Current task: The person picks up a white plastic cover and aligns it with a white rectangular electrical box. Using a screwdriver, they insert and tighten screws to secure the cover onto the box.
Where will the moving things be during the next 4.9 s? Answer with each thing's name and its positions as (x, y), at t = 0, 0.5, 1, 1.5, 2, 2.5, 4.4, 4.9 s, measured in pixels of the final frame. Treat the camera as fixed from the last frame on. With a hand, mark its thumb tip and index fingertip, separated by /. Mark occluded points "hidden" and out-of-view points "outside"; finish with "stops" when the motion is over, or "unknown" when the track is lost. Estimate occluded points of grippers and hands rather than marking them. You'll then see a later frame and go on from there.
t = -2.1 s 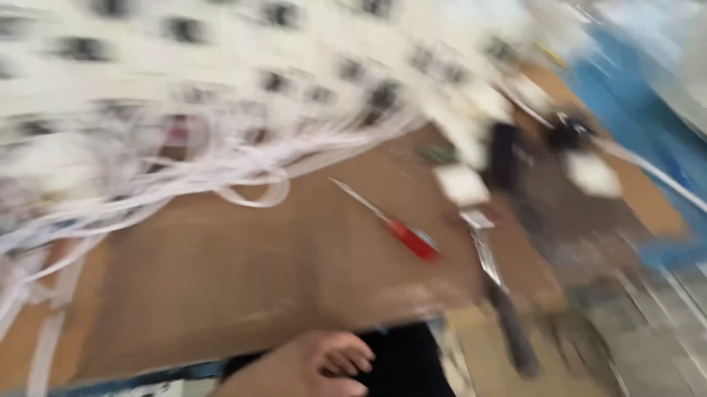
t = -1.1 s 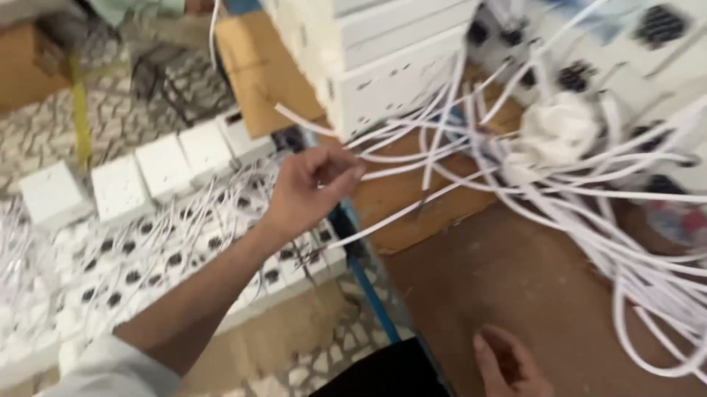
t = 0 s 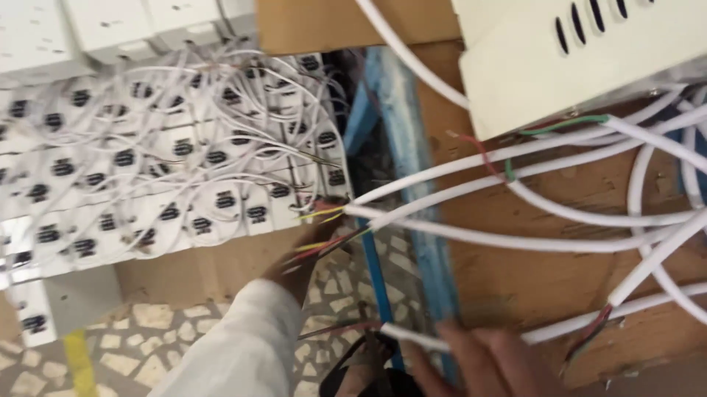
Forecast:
white rectangular electrical box with cable: (335, 180) (335, 180) (340, 225) (306, 365) hidden hidden outside outside
left hand: (348, 207)/(345, 207) (350, 191)/(346, 190) (355, 236)/(355, 238) (302, 311)/(316, 321) unknown
right hand: (420, 356)/(445, 335) (410, 362)/(436, 344) (410, 321)/(437, 310) (409, 347)/(452, 326) unknown

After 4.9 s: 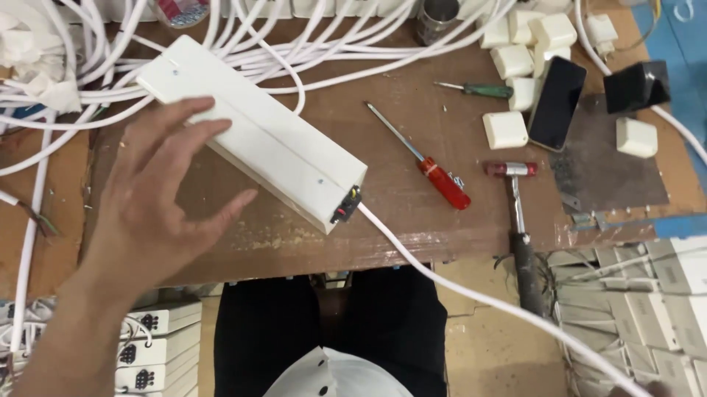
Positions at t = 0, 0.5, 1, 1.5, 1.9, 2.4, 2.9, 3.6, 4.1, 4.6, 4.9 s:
white plastic cover: (506, 130) (506, 130) (506, 130) (506, 130) (506, 130) (506, 130) (506, 130) (497, 133) (473, 138) (399, 241) (380, 259)
left hand: (249, 195)/(220, 127) (330, 333)/(320, 246) (357, 352)/(365, 342) (338, 311)/(346, 288) (327, 301)/(330, 284) (330, 314)/(337, 295) (337, 343)/(350, 312) (339, 160)/(319, 157) (308, 153)/(300, 139) (367, 267)/(380, 243) (352, 234)/(393, 241)

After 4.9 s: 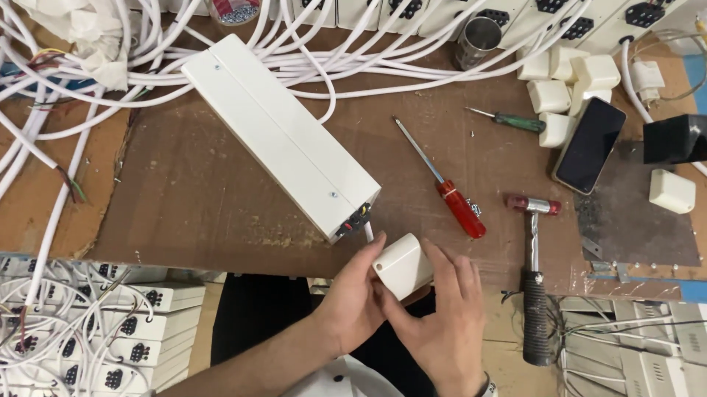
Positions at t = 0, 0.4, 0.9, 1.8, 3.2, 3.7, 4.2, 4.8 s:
white plastic cover: (402, 266) (423, 261) (405, 255) (375, 273) (385, 280) (370, 273) (369, 287) (361, 277)
left hand: (377, 237)/(416, 251) (383, 260)/(412, 260) (386, 280)/(395, 273) (364, 261)/(390, 266) (377, 265)/(393, 276) (364, 260)/(384, 270) (367, 277)/(388, 281) (339, 261)/(369, 264)
right hand: (387, 288)/(428, 240) (399, 274)/(444, 229) (404, 279)/(423, 244) (411, 261)/(434, 221) unknown

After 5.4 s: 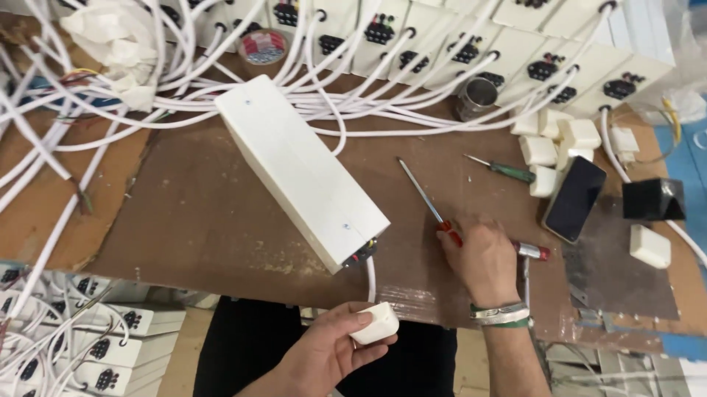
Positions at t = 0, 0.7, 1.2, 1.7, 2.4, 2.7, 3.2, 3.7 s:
white plastic cover: (374, 323) (361, 301) (365, 299) (374, 289) (371, 267) (366, 266) (368, 265) (368, 260)
red-handled screwdriver: (443, 224) (471, 369) (474, 387) (472, 374) (462, 351) stops
small silver screw: hidden hidden (383, 306) (387, 295) (386, 270) stops
left hand: (362, 312)/(378, 312) (355, 300)/(358, 292) (367, 299)/(362, 289) (381, 295)/(370, 281) (369, 278)/(364, 268) (363, 276)/(364, 267) (354, 269)/(365, 270) (352, 269)/(367, 271)
right hand: (442, 235)/(459, 217) (502, 384)/(486, 356) (493, 380)/(482, 389) (494, 389)/(487, 376) (482, 383)/(483, 349) (477, 372)/(481, 345) (481, 382)/(480, 356) (485, 380)/(482, 349)

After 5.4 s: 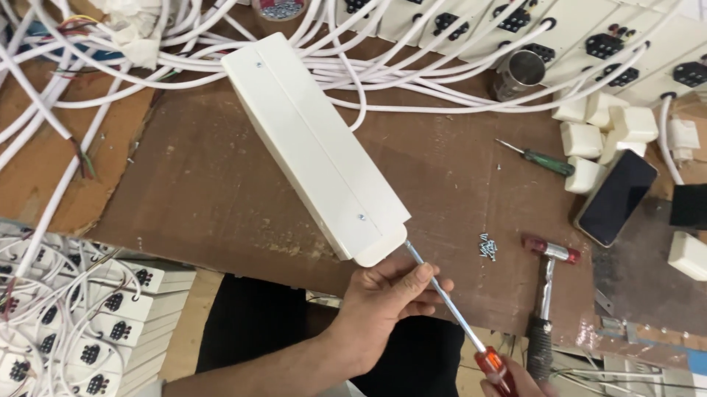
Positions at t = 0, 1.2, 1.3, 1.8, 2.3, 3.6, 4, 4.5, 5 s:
white plastic cover: (380, 246) (394, 250) stops
red-handled screwdriver: hidden (552, 382) (593, 383) (578, 378) (560, 374) (532, 365) (530, 367) (490, 370) (490, 380)
small silver screw: hidden hidden hidden hidden hidden hidden hidden (460, 266) (448, 275)
left hand: (424, 270)/(433, 278) (486, 293)/(492, 284) (500, 297)/(503, 276) (499, 277)/(508, 267) (499, 291)/(500, 287) (483, 283)/(482, 274) (481, 281)/(478, 281) (455, 281)/(460, 269) (441, 265)/(451, 263)

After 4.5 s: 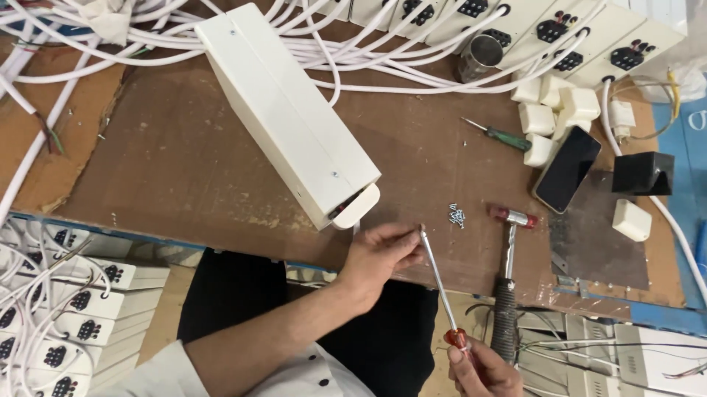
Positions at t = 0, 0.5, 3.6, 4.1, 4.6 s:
red-handled screwdriver: (453, 325) (454, 337) hidden hidden (440, 314)
left hand: (416, 240)/(421, 230) (403, 224)/(412, 223) (339, 221)/(355, 225) (337, 216)/(353, 218) (340, 216)/(356, 227)

